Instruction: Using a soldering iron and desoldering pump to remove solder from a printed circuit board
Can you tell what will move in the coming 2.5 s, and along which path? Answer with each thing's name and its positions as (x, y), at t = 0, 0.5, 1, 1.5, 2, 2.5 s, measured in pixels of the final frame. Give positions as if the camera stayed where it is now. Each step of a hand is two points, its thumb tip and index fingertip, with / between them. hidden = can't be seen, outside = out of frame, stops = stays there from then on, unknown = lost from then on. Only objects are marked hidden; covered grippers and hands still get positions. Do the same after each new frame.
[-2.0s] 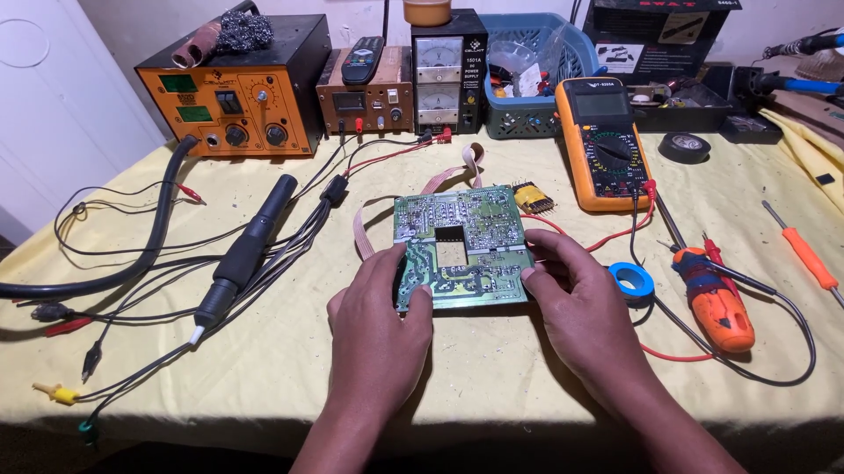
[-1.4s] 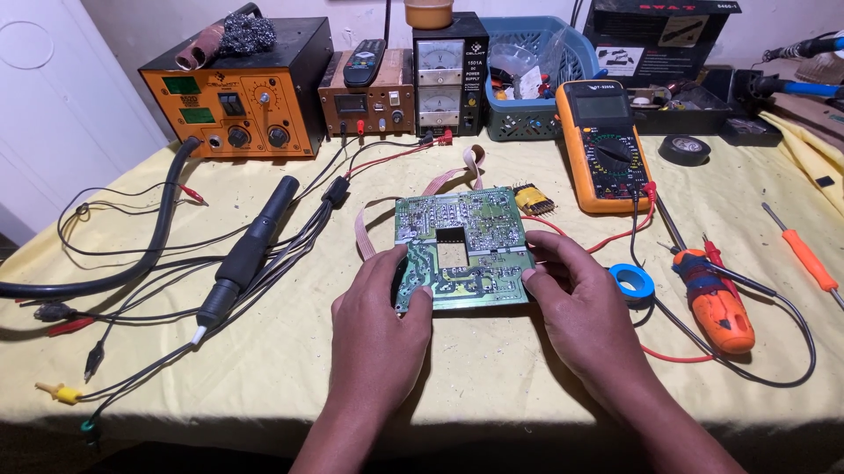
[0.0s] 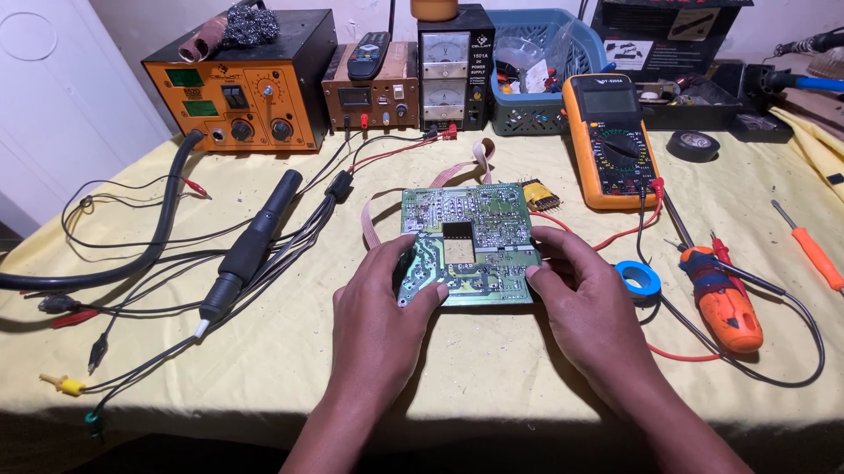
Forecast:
green printed circuit board: (467, 245) (465, 227) (465, 228) (463, 230) (460, 238) (463, 248)
left hand: (440, 284)/(412, 240) (427, 285)/(412, 229) (426, 285)/(415, 233) (425, 286)/(414, 236) (421, 286)/(411, 235) (430, 289)/(409, 238)

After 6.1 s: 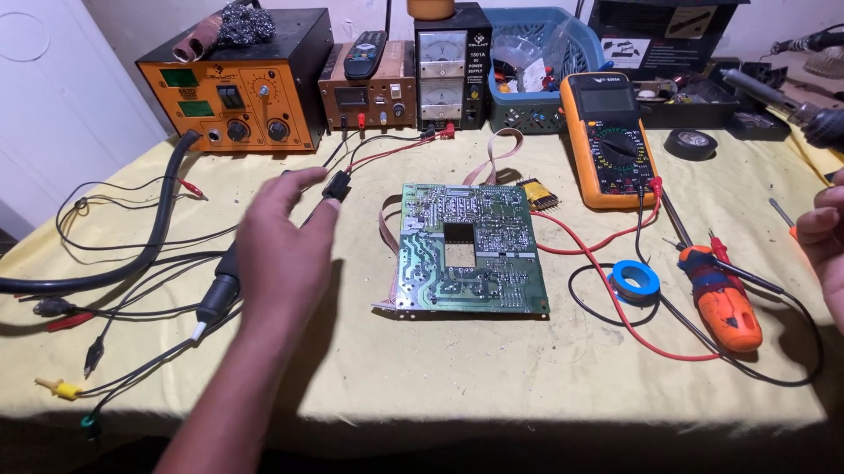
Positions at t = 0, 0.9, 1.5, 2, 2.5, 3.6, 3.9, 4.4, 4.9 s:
green printed circuit board: (470, 249) (470, 249) (470, 248) (472, 248) (475, 252) (490, 283) stops
black and teal desoldering pump: (231, 270) (216, 190) (389, 237) (386, 236) (379, 234) (328, 174) (343, 177) (353, 170) (366, 170)
blue-handled soldering iron: (828, 128) (761, 160) (680, 206) (618, 231) (619, 243) (644, 213) (643, 216) (636, 215) (642, 212)
left hand: (330, 199)/(325, 169) (199, 158)/(242, 158) (423, 269)/(393, 266) (419, 272)/(401, 269) (418, 268)/(401, 262) (348, 152)/(363, 174) (368, 159)/(373, 172) (387, 157)/(382, 166) (405, 162)/(393, 163)
right hand: (840, 179)/outside (721, 150)/(732, 148) (624, 185)/(627, 185) (570, 210)/(574, 196) (579, 216)/(587, 206) (576, 214)/(578, 224) stops

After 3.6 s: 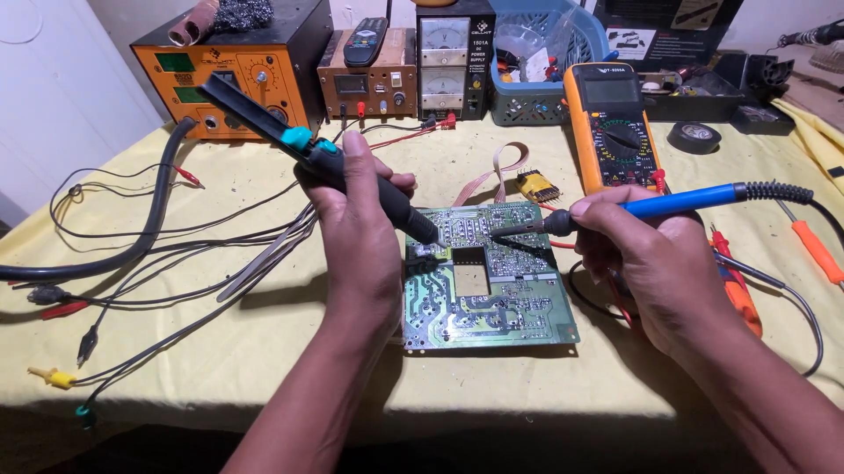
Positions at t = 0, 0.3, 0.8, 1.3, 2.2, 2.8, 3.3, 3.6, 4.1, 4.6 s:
black and teal desoldering pump: (326, 161) (341, 165) (352, 158) (364, 158) (365, 158) (365, 158) (367, 157) (369, 157) (376, 153) (379, 158)
blue-handled soldering iron: (649, 207) (647, 210) (640, 208) (646, 206) (646, 207) (641, 204) (642, 206) (640, 205) (638, 192) (639, 195)
left hand: (347, 140)/(362, 164) (367, 148)/(372, 161) (387, 146)/(382, 156) (405, 152)/(393, 153) (409, 154)/(393, 153) (410, 155)/(395, 154) (412, 156)/(397, 153) (413, 153)/(400, 154) (420, 154)/(402, 149) (418, 147)/(406, 154)

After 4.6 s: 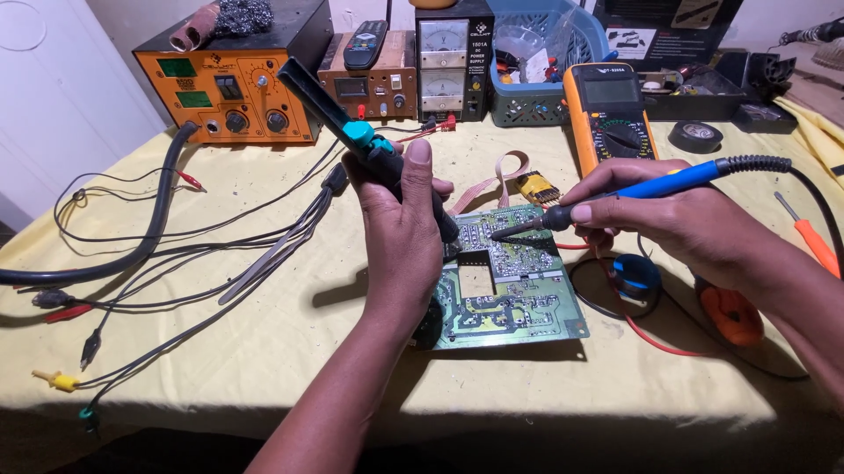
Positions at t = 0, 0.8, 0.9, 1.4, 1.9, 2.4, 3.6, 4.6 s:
blue-handled soldering iron: (638, 192) (641, 193) (641, 193) (629, 181) (625, 169) (623, 172) (633, 174) (635, 180)
left hand: (416, 147)/(406, 154) (435, 148)/(416, 148) stops
right hand: (575, 218)/(565, 214) (577, 213)/(571, 209) (576, 217)/(571, 214) (565, 215)/(555, 210) (564, 205)/(558, 208) (566, 217)/(553, 208) stops

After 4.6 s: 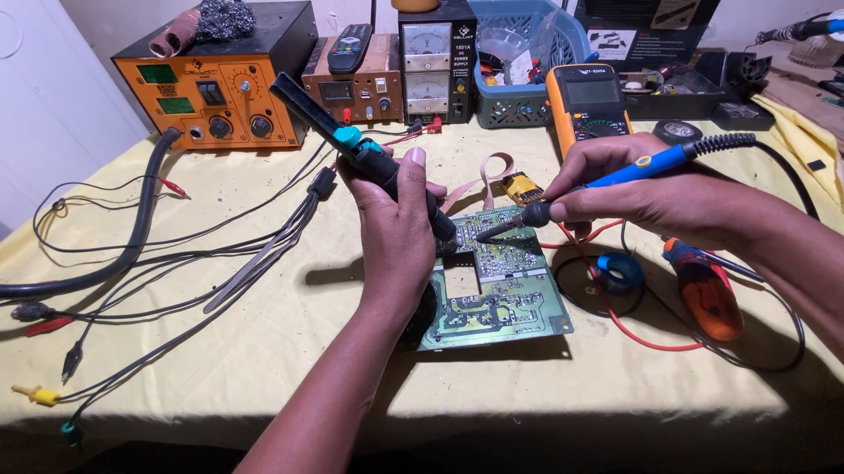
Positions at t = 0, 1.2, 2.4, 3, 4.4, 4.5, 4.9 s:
black and teal desoldering pump: (369, 158) (362, 144) (387, 145) (391, 141) (395, 139) stops
left hand: (414, 156)/(393, 155) (375, 124)/(382, 152) (403, 126)/(402, 144) (409, 125)/(405, 141) (415, 124)/(408, 135) stops

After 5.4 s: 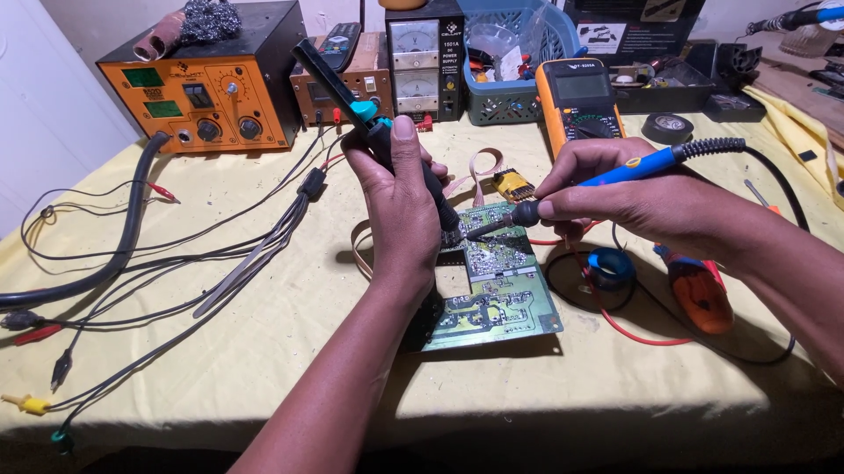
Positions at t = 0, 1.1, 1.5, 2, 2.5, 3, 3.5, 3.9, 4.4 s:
black and teal desoldering pump: (381, 140) (391, 136) (399, 134) (404, 133) (393, 135) (392, 134) (394, 131) (408, 125) (378, 125)
left hand: (401, 123)/(395, 131) (414, 122)/(405, 127) (425, 123)/(410, 121) (431, 122)/(412, 116) (417, 122)/(406, 123) (414, 120)/(402, 123) (419, 118)/(406, 123) (434, 114)/(421, 108) (382, 91)/(393, 107)

